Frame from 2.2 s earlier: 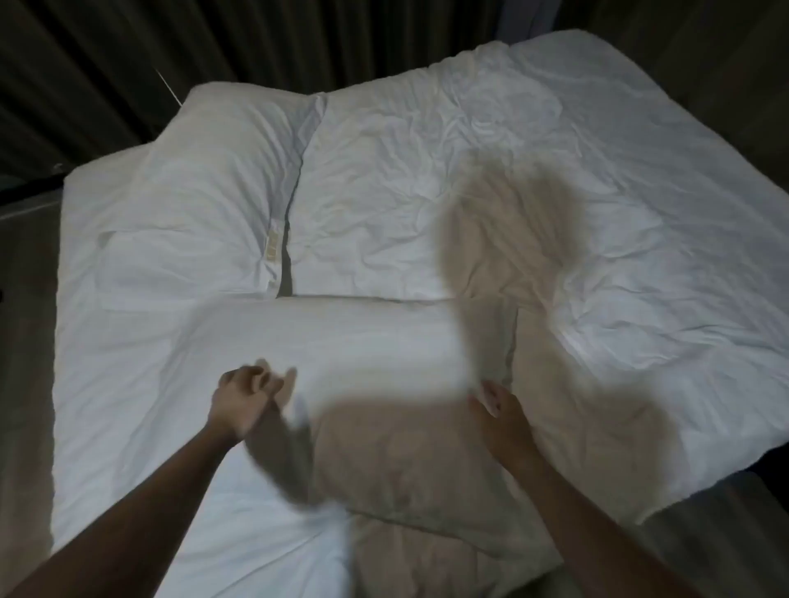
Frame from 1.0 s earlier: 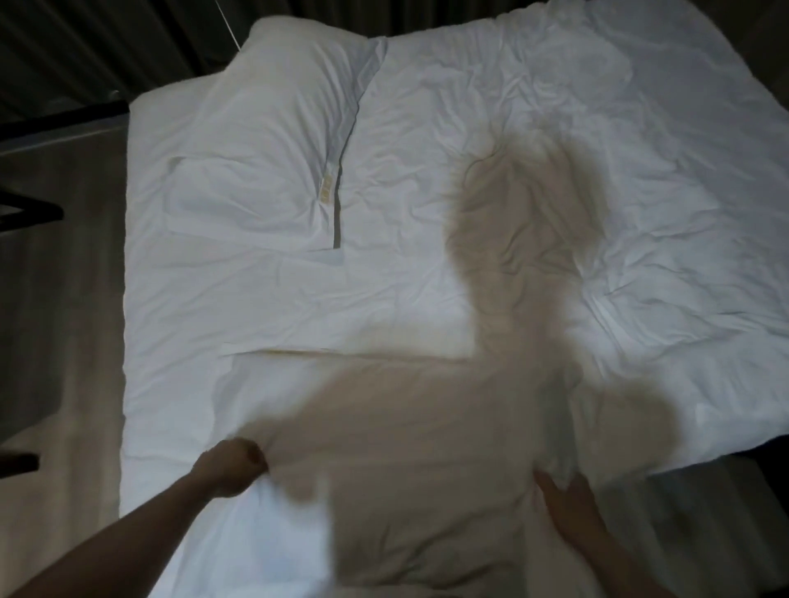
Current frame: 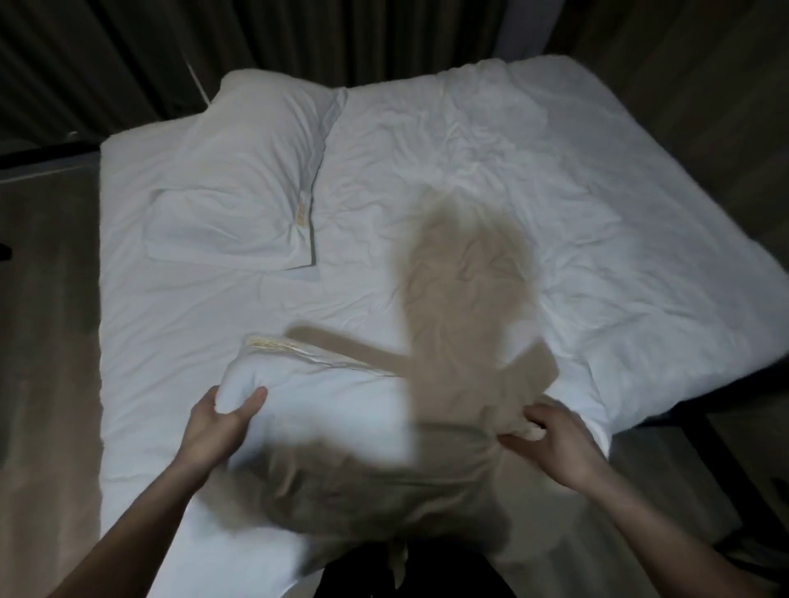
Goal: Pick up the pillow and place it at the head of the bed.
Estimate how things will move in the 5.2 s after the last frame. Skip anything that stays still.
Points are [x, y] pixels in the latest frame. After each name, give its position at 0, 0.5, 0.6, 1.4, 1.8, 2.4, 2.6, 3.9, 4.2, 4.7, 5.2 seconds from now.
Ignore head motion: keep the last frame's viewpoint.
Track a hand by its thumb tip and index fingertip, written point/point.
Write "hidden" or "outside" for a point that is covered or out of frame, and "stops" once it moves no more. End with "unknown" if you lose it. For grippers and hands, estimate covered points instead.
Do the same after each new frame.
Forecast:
white pillow: [394, 444] [528, 407] [584, 407] outside outside outside outside outside outside outside outside
left hand: [264, 387]/[250, 391] [435, 303]/[415, 298] [495, 289]/[473, 286] [733, 228]/[706, 223] [748, 187]/[717, 174] outside/[785, 161] outside/[775, 155] outside outside outside outside
right hand: [500, 430]/[527, 438] [663, 455]/[724, 489] [706, 461]/[765, 488] outside outside outside outside outside outside outside outside

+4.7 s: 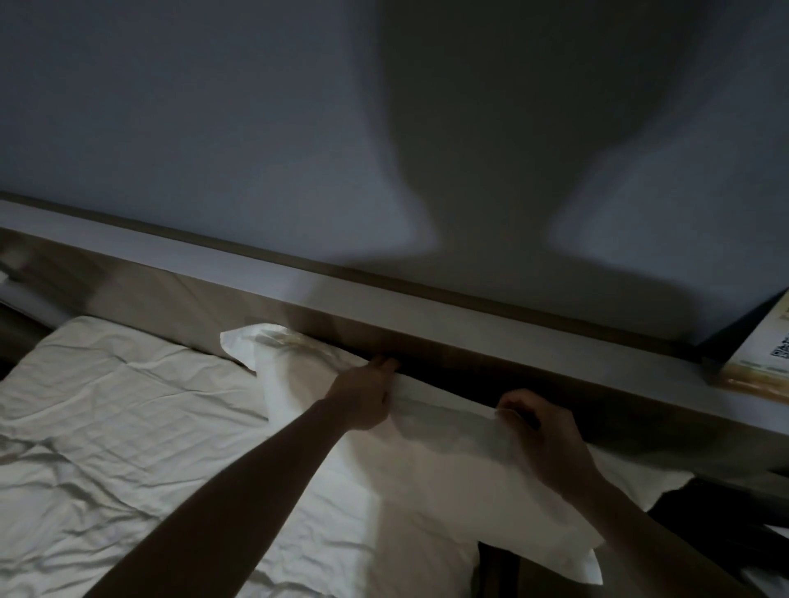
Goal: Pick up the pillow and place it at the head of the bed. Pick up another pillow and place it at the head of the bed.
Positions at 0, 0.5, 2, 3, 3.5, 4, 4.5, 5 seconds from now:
white pillow: [432, 450] [443, 451] [447, 442] [448, 459] [450, 457] [456, 465] stops
left hand: [386, 389]/[397, 366] [405, 357]/[404, 355] [412, 444]/[408, 390] [412, 414]/[416, 393] [399, 429]/[397, 383] outside unknown
right hand: [504, 408]/[496, 410] [533, 404]/[533, 398] [538, 468]/[565, 432] [564, 441]/[557, 437] [546, 442]/[546, 420] outside/[496, 565] unknown

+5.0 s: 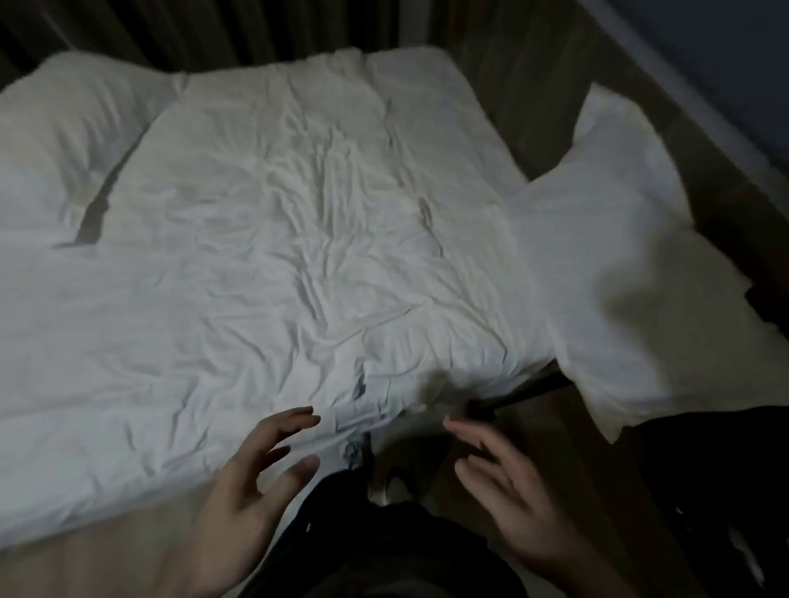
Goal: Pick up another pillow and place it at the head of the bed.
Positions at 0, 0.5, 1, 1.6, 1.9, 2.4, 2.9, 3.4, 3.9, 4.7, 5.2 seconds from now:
left hand: [311, 471]/[317, 429] outside/[116, 586] outside outside outside outside outside outside outside outside outside
right hand: [455, 464]/[441, 427] [291, 579]/[266, 547] outside outside outside outside outside outside outside outside outside

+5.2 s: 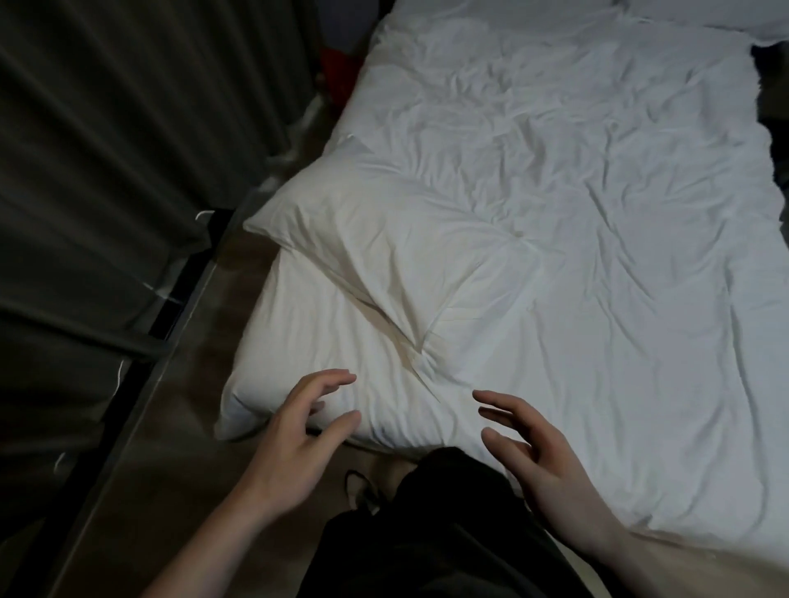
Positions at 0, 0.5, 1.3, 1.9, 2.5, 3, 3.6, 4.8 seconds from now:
white pillow: [394, 253] [394, 253] [391, 253] [403, 252] [356, 293] [358, 301] [333, 299] [235, 191]
left hand: [354, 410]/[356, 378] [328, 326]/[332, 305] [286, 226]/[280, 201] [280, 199]/[285, 200] [232, 159]/[231, 172] [237, 219]/[246, 202] [203, 179]/[199, 194] [72, 18]/[52, 25]
right hand: [484, 432]/[474, 398] [430, 343]/[427, 323] [383, 300]/[408, 293] [399, 305]/[407, 301] [423, 263]/[416, 273] [372, 291]/[401, 275] [394, 251]/[394, 279] [218, 104]/[217, 138]

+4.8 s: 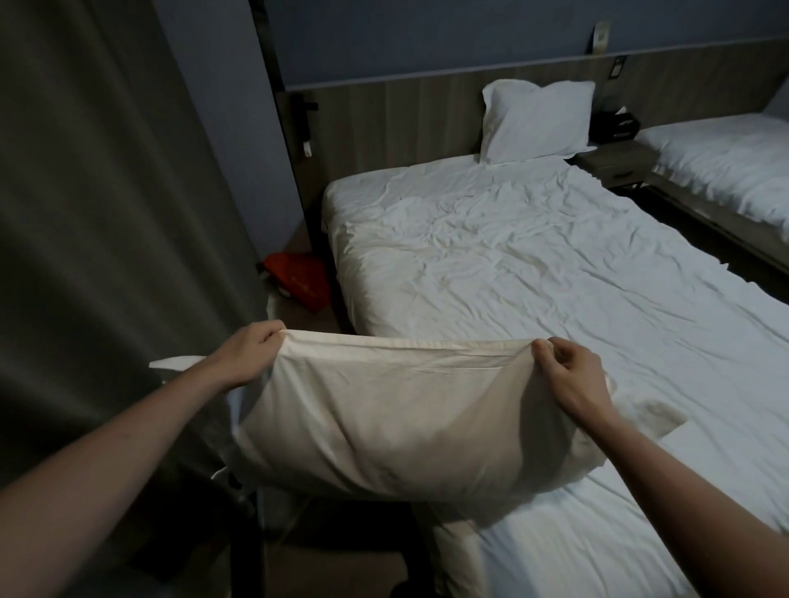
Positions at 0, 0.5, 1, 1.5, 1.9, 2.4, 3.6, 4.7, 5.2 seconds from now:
white pillow: [413, 417] [394, 299] [367, 195] [329, 146] [334, 137] [358, 112] [381, 202] [379, 110] [382, 126]
left hand: [282, 330]/[275, 348] [295, 234]/[291, 246] [280, 140]/[277, 150] [265, 88]/[265, 100] [279, 91]/[281, 101] [318, 74]/[314, 83] [355, 183]/[351, 190] [354, 100]/[351, 102] [352, 123]/[347, 118]
right hand: [538, 340]/[554, 370] [504, 244]/[517, 269] [458, 147]/[466, 168] [412, 99]/[415, 118] [407, 96]/[408, 113] [427, 87]/[426, 100] [413, 190]/[434, 191] [429, 95]/[432, 102] [416, 124]/[427, 124]

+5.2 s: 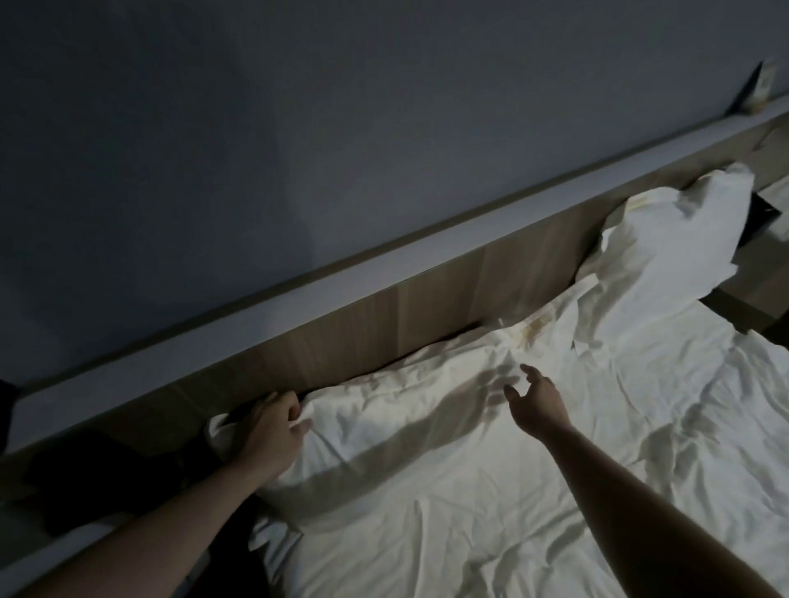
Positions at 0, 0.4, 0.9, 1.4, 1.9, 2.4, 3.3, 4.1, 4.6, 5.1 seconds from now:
white pillow: [413, 425] [402, 430] [401, 436] [419, 420] [431, 390] [431, 400] [415, 404] [399, 424] [403, 419] [407, 430]
left hand: [314, 423]/[297, 422] [332, 419]/[310, 425] [314, 401]/[306, 399] [421, 382]/[406, 359] [431, 336]/[414, 344] [422, 342]/[415, 343] [366, 394]/[358, 400] [332, 402]/[328, 406] [328, 393]/[318, 396] [358, 402]/[356, 386]
right hand: [505, 384]/[525, 367] [485, 378]/[493, 396] [483, 370]/[477, 382] [511, 327]/[543, 329] [544, 293]/[540, 308] [543, 328]/[539, 337] [493, 397]/[482, 412] [471, 434]/[470, 440] [429, 501]/[421, 514] [436, 505]/[437, 515]

